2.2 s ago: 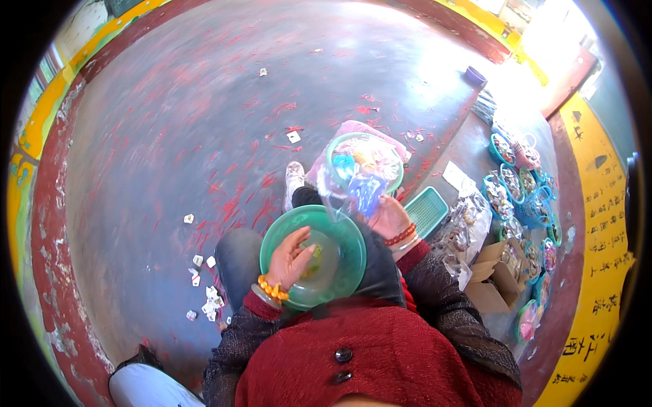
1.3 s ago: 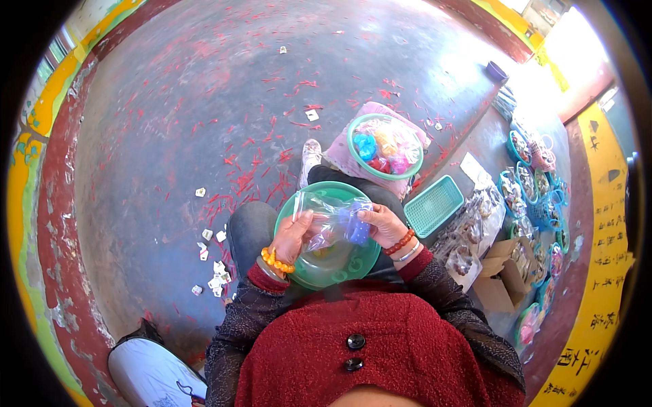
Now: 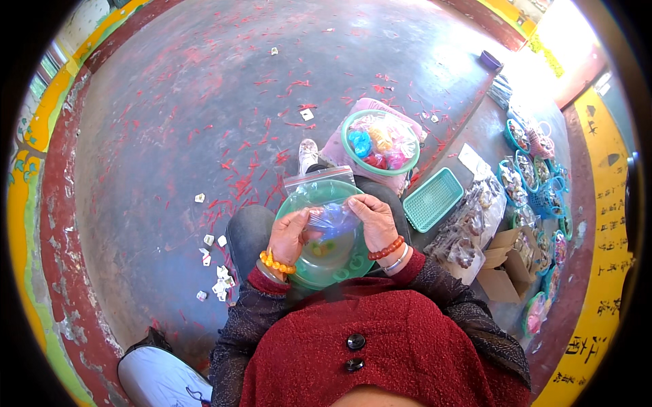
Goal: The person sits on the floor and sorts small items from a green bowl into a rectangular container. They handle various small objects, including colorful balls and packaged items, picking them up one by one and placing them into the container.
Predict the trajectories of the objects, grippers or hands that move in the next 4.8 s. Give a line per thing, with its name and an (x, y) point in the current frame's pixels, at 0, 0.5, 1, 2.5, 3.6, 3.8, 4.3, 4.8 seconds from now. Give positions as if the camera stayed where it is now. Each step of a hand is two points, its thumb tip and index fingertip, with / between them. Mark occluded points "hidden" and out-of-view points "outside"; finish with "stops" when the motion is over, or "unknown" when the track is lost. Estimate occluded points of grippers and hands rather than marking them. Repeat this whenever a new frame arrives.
clear zip bag of purple items: (328, 212) (326, 214) (329, 223) (342, 205) (333, 218) stops
left hand: (303, 211)/(319, 211) (300, 211)/(310, 210) (301, 210)/(309, 213) (298, 215)/(287, 193) (290, 221)/(288, 209) (287, 215)/(286, 201) (291, 220)/(289, 211) (299, 219)/(296, 209)
right hand: (352, 202)/(347, 203) (343, 222)/(348, 193) (337, 243)/(332, 210) (354, 214)/(356, 189) (351, 223)/(355, 191) (352, 225)/(358, 195) (345, 231)/(348, 204) (348, 225)/(346, 204)

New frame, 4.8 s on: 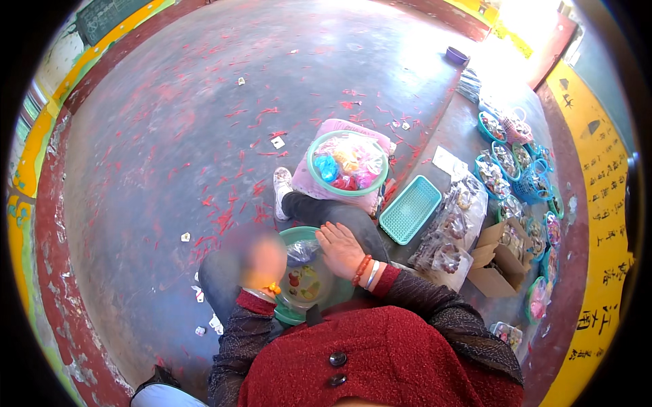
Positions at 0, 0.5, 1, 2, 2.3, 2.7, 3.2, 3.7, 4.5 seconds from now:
clear zip bag of pale yellow items: (345, 160) (345, 160) (349, 157) (311, 205) (285, 242) (305, 255) (306, 259) (312, 260) (304, 245)
left hand: (277, 250)/(273, 241) (277, 242)/(267, 231) (280, 241)/(275, 232) (284, 238)/(289, 225) (279, 244)/(291, 230) (295, 252)/(306, 246) (294, 250)/(312, 253) (309, 268)/(317, 252) (293, 249)/(301, 245)
right hand: (324, 251)/(319, 230) (344, 165)/(355, 150) (350, 169)/(356, 151) (339, 221)/(329, 205) (311, 263)/(296, 244) (315, 247)/(303, 237) (331, 217)/(317, 217) (326, 216)/(315, 216) (321, 241)/(316, 241)

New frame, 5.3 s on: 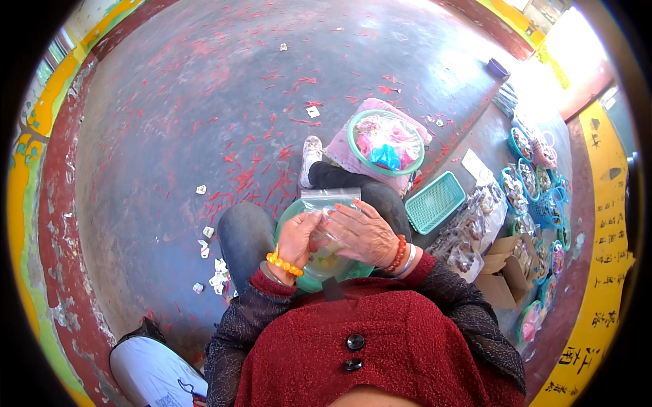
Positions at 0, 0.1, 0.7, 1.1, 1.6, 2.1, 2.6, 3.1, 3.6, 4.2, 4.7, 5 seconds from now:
clear zip bag of pale yellow items: (328, 214) (328, 220) (345, 242) (344, 236) (339, 220) (350, 206) (340, 211) (333, 208) (333, 203) (340, 202) (328, 210) (323, 210)
left hand: (315, 213)/(323, 216) (316, 214)/(324, 215) (322, 225)/(320, 199) (333, 256)/(332, 212) (319, 225)/(322, 219) (320, 235)/(320, 212) (335, 225)/(343, 206) (331, 228)/(333, 203) (324, 227)/(308, 193) (319, 227)/(312, 196) (325, 231)/(315, 195) (327, 232)/(322, 198)
right hand: (340, 251)/(328, 224) (342, 251)/(330, 224) (347, 257)/(343, 226) (352, 243)/(346, 216) (362, 207)/(340, 214) (367, 210)/(363, 186) (354, 220)/(348, 181) (350, 223)/(343, 216) (353, 223)/(352, 218) (365, 213)/(363, 208) (352, 205)/(353, 195) (349, 209)/(351, 201)

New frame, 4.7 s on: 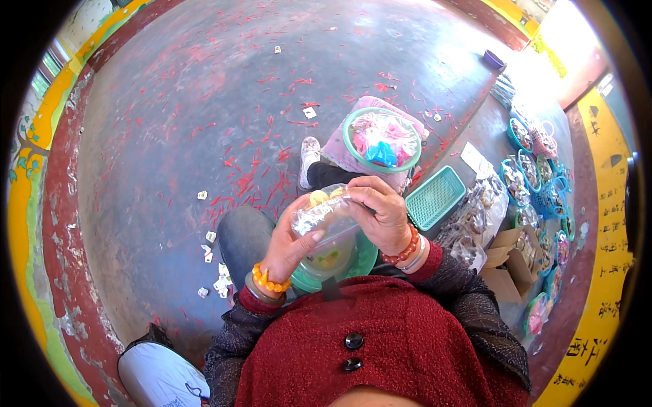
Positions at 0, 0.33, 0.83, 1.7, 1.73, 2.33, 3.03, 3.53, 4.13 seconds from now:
clear zip bag of pale yellow items: (322, 210) (317, 210) (328, 216) (311, 246) (310, 246) hidden hidden (304, 237) (307, 244)
left hand: (321, 231)/(310, 196) (323, 232)/(317, 198) (322, 233)/(317, 206) (287, 230)/(292, 217) (284, 231)/(292, 217) (311, 256)/(315, 241) (308, 247)/(309, 229) (300, 245)/(297, 225) (281, 232)/(283, 220)
right hand: (346, 204)/(346, 194) (344, 208)/(345, 200) (337, 233)/(327, 197) (316, 254)/(320, 239) (315, 254)/(320, 239) (317, 246)/(328, 236) (308, 252)/(310, 238) (309, 249)/(314, 242) (387, 166)/(393, 156)

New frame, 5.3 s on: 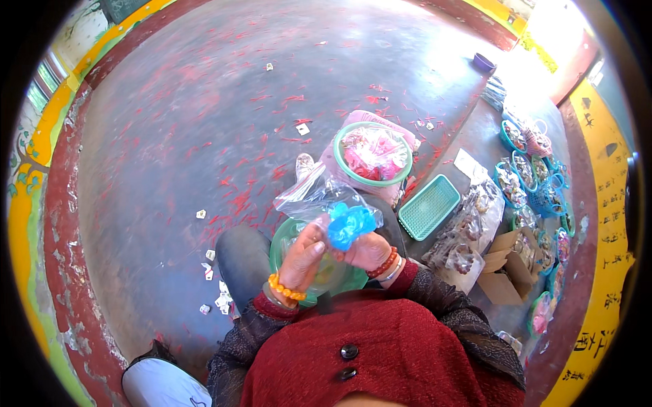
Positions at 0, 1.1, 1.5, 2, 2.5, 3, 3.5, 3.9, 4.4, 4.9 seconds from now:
clear zip bag of pale yellow items: (303, 264) (303, 264) (303, 264) (303, 264) (303, 264) (303, 264) (303, 264) (302, 257) (300, 251) (299, 253)
clear zip bag of bright blue items: (341, 218) (331, 243) (334, 243) (333, 250) (335, 250) (330, 259) (320, 237) (328, 228) (328, 250) (318, 248)
left hand: (318, 244)/(329, 219) (306, 237)/(317, 233) (317, 240)/(323, 231) (318, 243)/(322, 233) (328, 250)/(329, 236) (320, 243)/(332, 234) (312, 243)/(312, 218) (322, 245)/(317, 191) (306, 267)/(309, 258) (297, 270)/(299, 263)
right hand: (357, 235)/(334, 223) (349, 223)/(337, 223) (350, 221)/(338, 220) (339, 236)/(330, 230) (346, 233)/(334, 225) (353, 255)/(346, 262) (360, 236)/(342, 232) (341, 241)/(325, 206) (340, 254)/(338, 238) (331, 258)/(324, 238)

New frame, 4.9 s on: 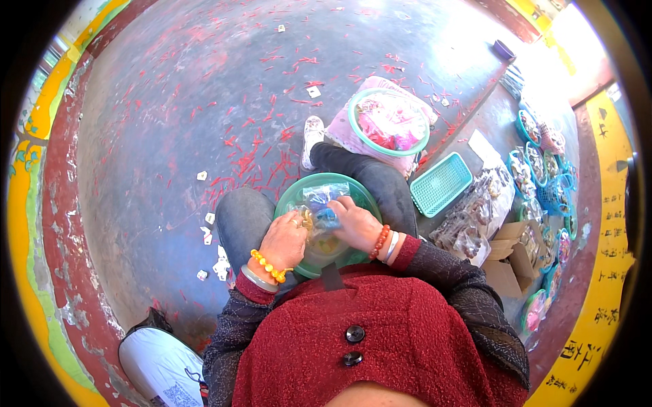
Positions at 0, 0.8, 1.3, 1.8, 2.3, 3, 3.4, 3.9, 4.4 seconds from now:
clear zip bag of magenta items: (404, 140) (404, 140) (404, 140) (415, 133) (362, 195) (344, 220) (344, 227) (339, 219) (338, 226)
left hand: (302, 238)/(304, 231) (307, 237)/(309, 228) (300, 223)/(300, 216) (301, 222)/(301, 216) (314, 198)/(339, 195) (340, 228)/(335, 196) (327, 211)/(337, 208) (317, 206)/(330, 203) (318, 210)/(328, 202)
right hand: (338, 227)/(332, 206) (362, 191)/(363, 183) (418, 138)/(408, 127) (426, 134)/(420, 122) (372, 202)/(369, 180) (358, 194)/(347, 191) (363, 185)/(350, 185) (352, 201)/(342, 198) (357, 212)/(348, 210)

